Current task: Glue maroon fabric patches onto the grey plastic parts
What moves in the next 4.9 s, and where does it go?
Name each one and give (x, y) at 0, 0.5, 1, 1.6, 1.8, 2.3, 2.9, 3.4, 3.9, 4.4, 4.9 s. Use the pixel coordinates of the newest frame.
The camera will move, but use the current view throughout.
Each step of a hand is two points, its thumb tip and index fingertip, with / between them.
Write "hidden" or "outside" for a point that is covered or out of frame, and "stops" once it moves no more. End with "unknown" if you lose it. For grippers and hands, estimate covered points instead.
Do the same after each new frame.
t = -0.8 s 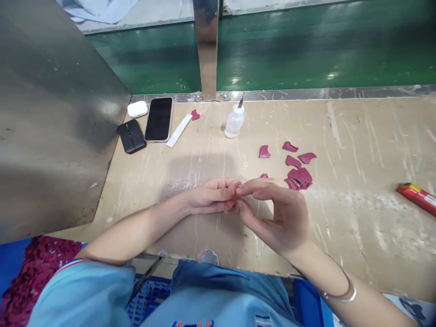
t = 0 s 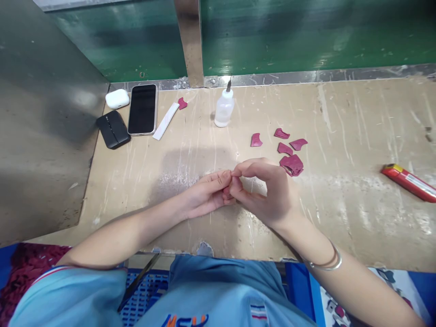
left hand: (241, 174)/(236, 183) (240, 171)/(234, 183) (238, 175)/(230, 187) (242, 179)/(227, 190) (240, 179)/(230, 191) (236, 158)/(212, 185) (238, 181)/(229, 192) (241, 180)/(235, 188) (243, 179)/(231, 191) (241, 183)/(236, 190) (245, 183)/(232, 192)
right hand: (236, 176)/(235, 184) (233, 177)/(253, 171) (233, 179)/(243, 182) (234, 182)/(255, 174) (235, 179)/(257, 170) (238, 210)/(228, 221) (231, 186)/(234, 186) (235, 183)/(242, 193) (234, 183)/(256, 179) (235, 180)/(248, 195) (236, 184)/(258, 181)

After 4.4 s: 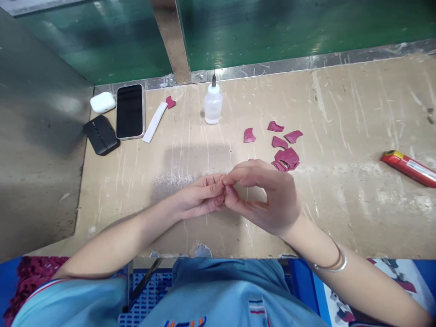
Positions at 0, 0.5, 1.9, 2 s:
left hand: (230, 185)/(229, 190) (234, 185)/(225, 192) (229, 186)/(217, 193) (228, 185)/(217, 194)
right hand: (225, 181)/(238, 197) (227, 184)/(247, 181) (225, 187)/(230, 186) (224, 189)/(230, 185)

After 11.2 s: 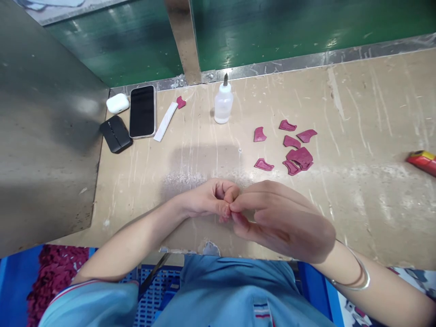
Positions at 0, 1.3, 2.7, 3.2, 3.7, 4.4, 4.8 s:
left hand: (241, 214)/(223, 207) (242, 210)/(216, 207) (243, 209)/(231, 206) (245, 218)/(228, 214) (231, 203)/(218, 199) (241, 169)/(222, 184) (237, 166)/(222, 187)
right hand: (230, 207)/(231, 223) (234, 204)/(242, 204) (230, 206)/(244, 211) (227, 204)/(249, 209) (227, 208)/(243, 203) (233, 179)/(228, 171) (235, 178)/(234, 177)

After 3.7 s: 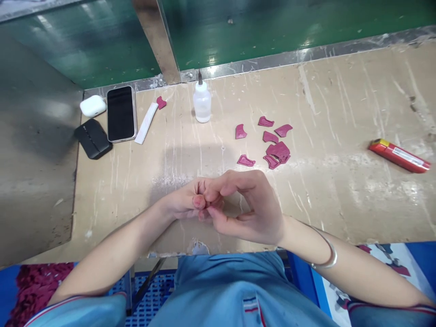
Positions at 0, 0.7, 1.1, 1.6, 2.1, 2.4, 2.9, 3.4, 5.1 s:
translucent glue bottle with needle tip: (202, 103) (202, 103) (202, 103) (202, 103) (202, 103) (202, 103) (202, 103) (199, 94) (269, 212)
grey plastic part with white pegs: hidden hidden hidden (391, 9) (310, 59) (188, 229) (134, 251) (155, 247) (204, 212)
left hand: (210, 202)/(203, 198) (218, 168)/(205, 184) (213, 166)/(205, 186) (187, 146)/(202, 150) (221, 183)/(218, 158) (216, 204)/(217, 166) (178, 217)/(164, 193) (190, 217)/(177, 189) (217, 219)/(210, 184)
right hand: (208, 208)/(219, 201) (215, 178)/(209, 170) (215, 177)/(214, 176) (352, 28)/(367, 20) (305, 47)/(312, 48) (187, 199)/(185, 176) (197, 97)/(186, 121) (193, 72)/(185, 82) (252, 223)/(257, 197)

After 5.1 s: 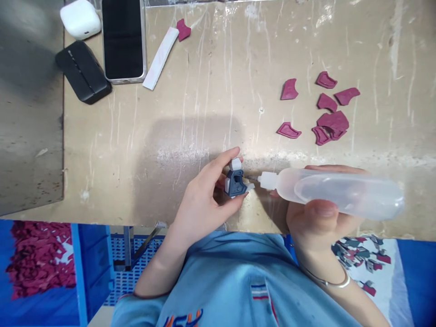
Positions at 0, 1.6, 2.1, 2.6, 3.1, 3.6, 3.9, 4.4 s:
translucent glue bottle with needle tip: (334, 191) (346, 211) (344, 215) (341, 219) (339, 224) (342, 201) (345, 201) (414, 151)
grey plastic part with white pegs: (236, 183) (240, 180) (240, 181) (239, 180) (239, 182) (240, 182) (243, 182) (273, 186)
left hand: (241, 194)/(242, 151) (238, 195)/(241, 151) (240, 194)/(241, 151) (238, 195)/(242, 152) (236, 196)/(241, 152) (239, 194)/(243, 153) (239, 193)/(244, 153) (233, 186)/(229, 154)
right hand: (309, 203)/(306, 173) (310, 215)/(310, 184) unknown

